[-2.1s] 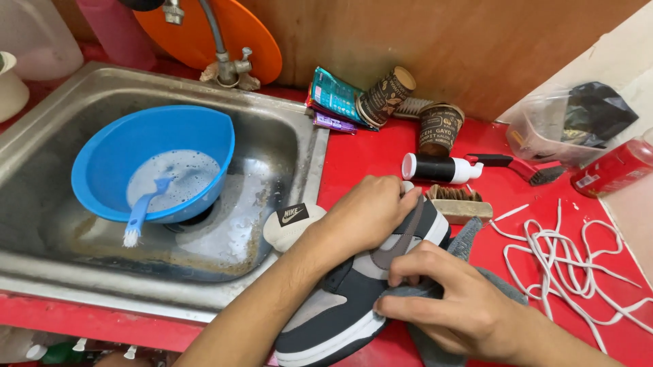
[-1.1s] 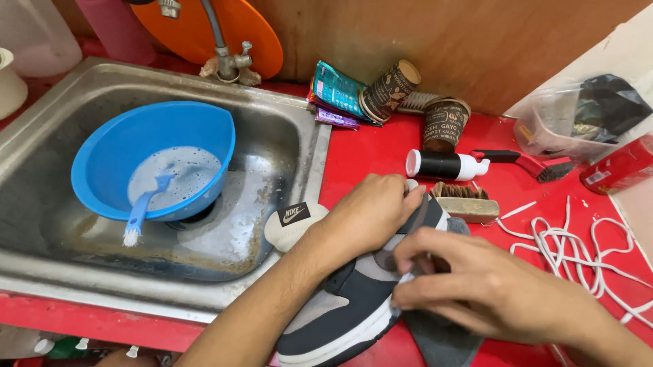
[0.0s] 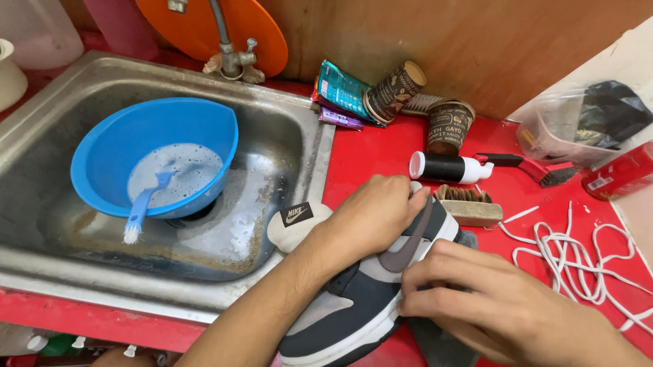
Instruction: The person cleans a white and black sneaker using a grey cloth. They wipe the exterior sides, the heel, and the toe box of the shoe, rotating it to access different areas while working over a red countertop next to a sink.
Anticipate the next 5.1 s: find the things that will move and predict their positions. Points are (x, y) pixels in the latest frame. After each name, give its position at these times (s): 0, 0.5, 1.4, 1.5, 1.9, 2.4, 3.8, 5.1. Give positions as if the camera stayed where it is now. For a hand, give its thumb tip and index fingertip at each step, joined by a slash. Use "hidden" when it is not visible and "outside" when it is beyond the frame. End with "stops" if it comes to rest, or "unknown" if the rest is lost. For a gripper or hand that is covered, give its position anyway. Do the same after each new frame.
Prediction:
grey cloth: (447, 308) (451, 311) (460, 310) (448, 318) (450, 319) (460, 317) (455, 327) (473, 308)
left hand: (425, 190)/(400, 214) (426, 190)/(400, 213) (437, 193)/(404, 219) (433, 194)/(406, 217) (433, 194)/(407, 220) (438, 196)/(406, 220) (432, 194)/(410, 216) (420, 191)/(396, 210)
right hand: (428, 315)/(400, 314) (422, 350)/(386, 334) (391, 322)/(380, 322) (399, 312)/(393, 311) (407, 309)/(409, 313) (393, 323)/(391, 320) (403, 308)/(407, 310) (441, 235)/(442, 238)

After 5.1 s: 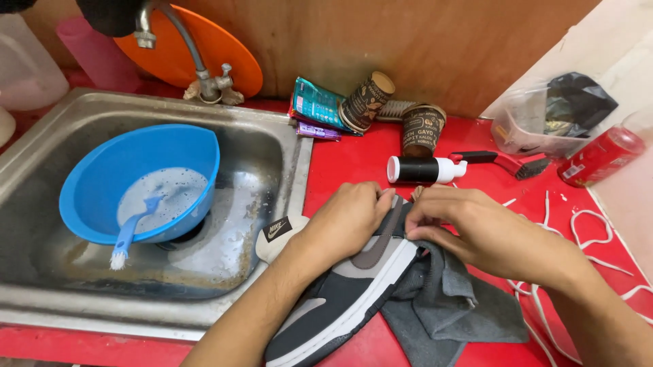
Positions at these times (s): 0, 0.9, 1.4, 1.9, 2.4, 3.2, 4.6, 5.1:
grey cloth: (445, 301) (438, 310) (441, 309) (446, 305) (444, 310) stops
right hand: (409, 234)/(413, 237) (397, 279)/(397, 282) (401, 262)/(405, 268) (410, 251)/(414, 254) (402, 271)/(402, 277) stops

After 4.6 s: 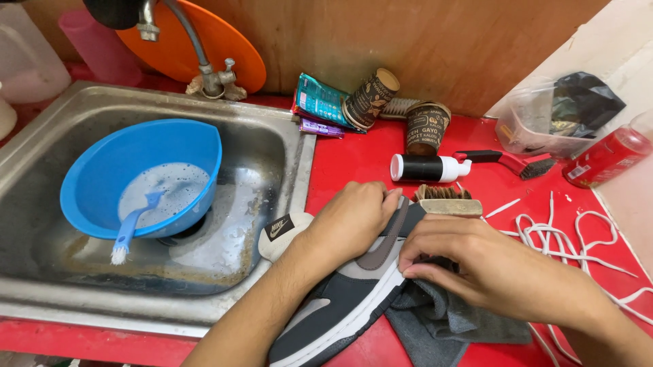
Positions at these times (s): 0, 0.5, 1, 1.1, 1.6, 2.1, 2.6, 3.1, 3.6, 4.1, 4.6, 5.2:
black, grey and white sneaker: (348, 279) (348, 279) (350, 279) (350, 263) (355, 240) (348, 225) (343, 227) stops
grey cloth: (445, 311) (443, 313) (447, 312) (446, 302) (445, 297) (443, 295) (440, 304) (428, 312) (425, 311) (430, 307) (421, 299) (441, 292)
left hand: (399, 193)/(375, 215) (399, 192)/(375, 215) (407, 184)/(385, 210) (402, 166)/(384, 187) (384, 159)/(362, 146) (377, 154)/(338, 130) (349, 155)/(340, 142) (352, 157)/(344, 147) (353, 158)/(345, 149) (353, 157)/(346, 150) (355, 158)/(346, 152) (348, 159)/(344, 152)
right hand: (405, 273)/(404, 273) (405, 274)/(402, 275) (413, 277)/(401, 277) (413, 257)/(404, 250) (406, 238)/(399, 231) (399, 253)/(392, 246) (392, 262)/(386, 258) (385, 305)/(376, 300) (379, 302)/(373, 295) (384, 288)/(379, 281) (378, 312)/(367, 306) (373, 335)/(361, 321)

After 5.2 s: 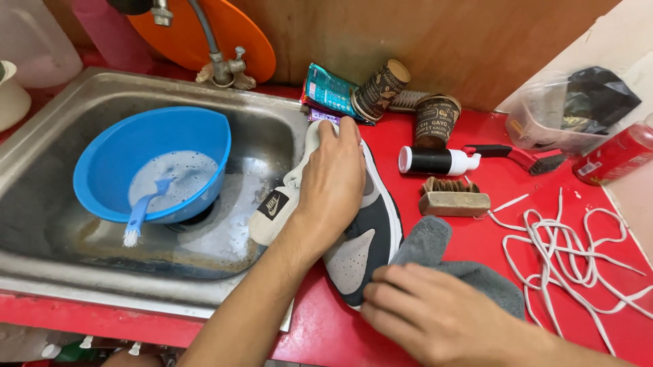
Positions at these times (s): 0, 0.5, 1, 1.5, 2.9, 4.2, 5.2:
grey cloth: (449, 280) (426, 294) (440, 298) (447, 289) (445, 293) (450, 298) (449, 299)
left hand: (357, 149)/(354, 142) (358, 148)/(353, 143) (361, 146)/(354, 143) (362, 148)/(355, 142) (367, 149)/(358, 145) (380, 159)/(372, 154) (380, 159)/(374, 154)
right hand: (381, 320)/(369, 307) (405, 310)/(384, 289) (400, 275)/(393, 274) (402, 235)/(397, 231) (402, 248)/(394, 244) (406, 252)/(404, 253) (405, 264)/(403, 268)

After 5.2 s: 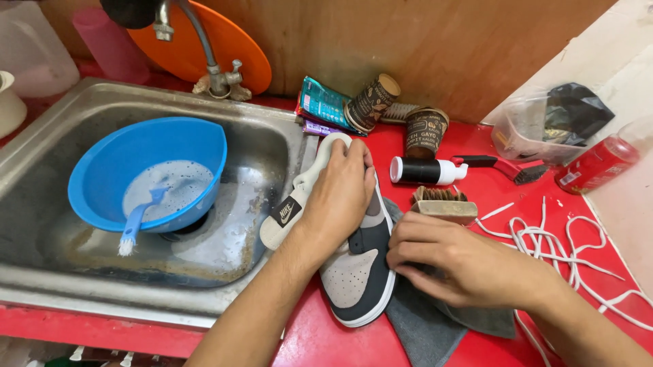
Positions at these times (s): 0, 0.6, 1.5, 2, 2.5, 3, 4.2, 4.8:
grey cloth: (437, 303) (438, 291) (443, 289) (431, 283) (424, 286) (423, 284) (424, 282) (427, 288)
left hand: (371, 169)/(365, 164) (370, 170)/(364, 164) (369, 171)/(365, 166) (378, 176)/(373, 173) (383, 180)/(375, 173) (359, 193)/(370, 173) (387, 178)/(382, 173) (387, 178)/(384, 174)
right hand: (395, 270)/(393, 273) (405, 247)/(403, 248) (414, 246)/(420, 245) (401, 262)/(395, 249) (398, 277)/(391, 269) (400, 294)/(391, 290) (395, 288)/(389, 283) (399, 263)/(395, 255)

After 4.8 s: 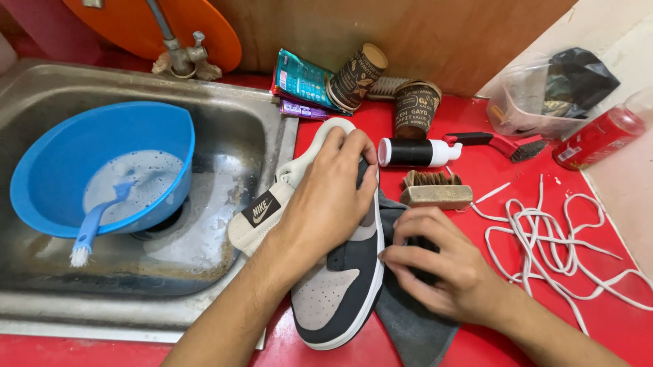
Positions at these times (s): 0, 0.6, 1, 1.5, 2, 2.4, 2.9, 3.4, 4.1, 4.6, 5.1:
black, grey and white sneaker: (330, 234) (336, 245) (334, 246) (332, 246) (316, 219) (319, 204) (322, 203) (322, 203) (333, 201) (333, 203) (344, 202)
grey cloth: (418, 291) (428, 293) (427, 290) (418, 298) (415, 287) (412, 291) (411, 289) (410, 291) (403, 295) (407, 299) (408, 304)
left hand: (373, 165)/(369, 161) (390, 182)/(389, 179) (392, 187)/(389, 183) (385, 183)/(384, 180) (329, 145)/(333, 137) (356, 161)/(340, 122) (364, 187)/(357, 119) (363, 183)/(356, 117) (304, 120)/(301, 116) (316, 119)/(323, 120) (306, 110)/(314, 96)
right hand: (387, 262)/(383, 254) (407, 236)/(392, 232) (410, 226)/(397, 223) (399, 261)/(384, 255) (381, 288)/(363, 271) (385, 259)/(388, 245) (378, 269)/(375, 255) (366, 287)/(371, 276) (377, 289)/(371, 278) (375, 284)/(369, 278) (378, 281)/(373, 273)

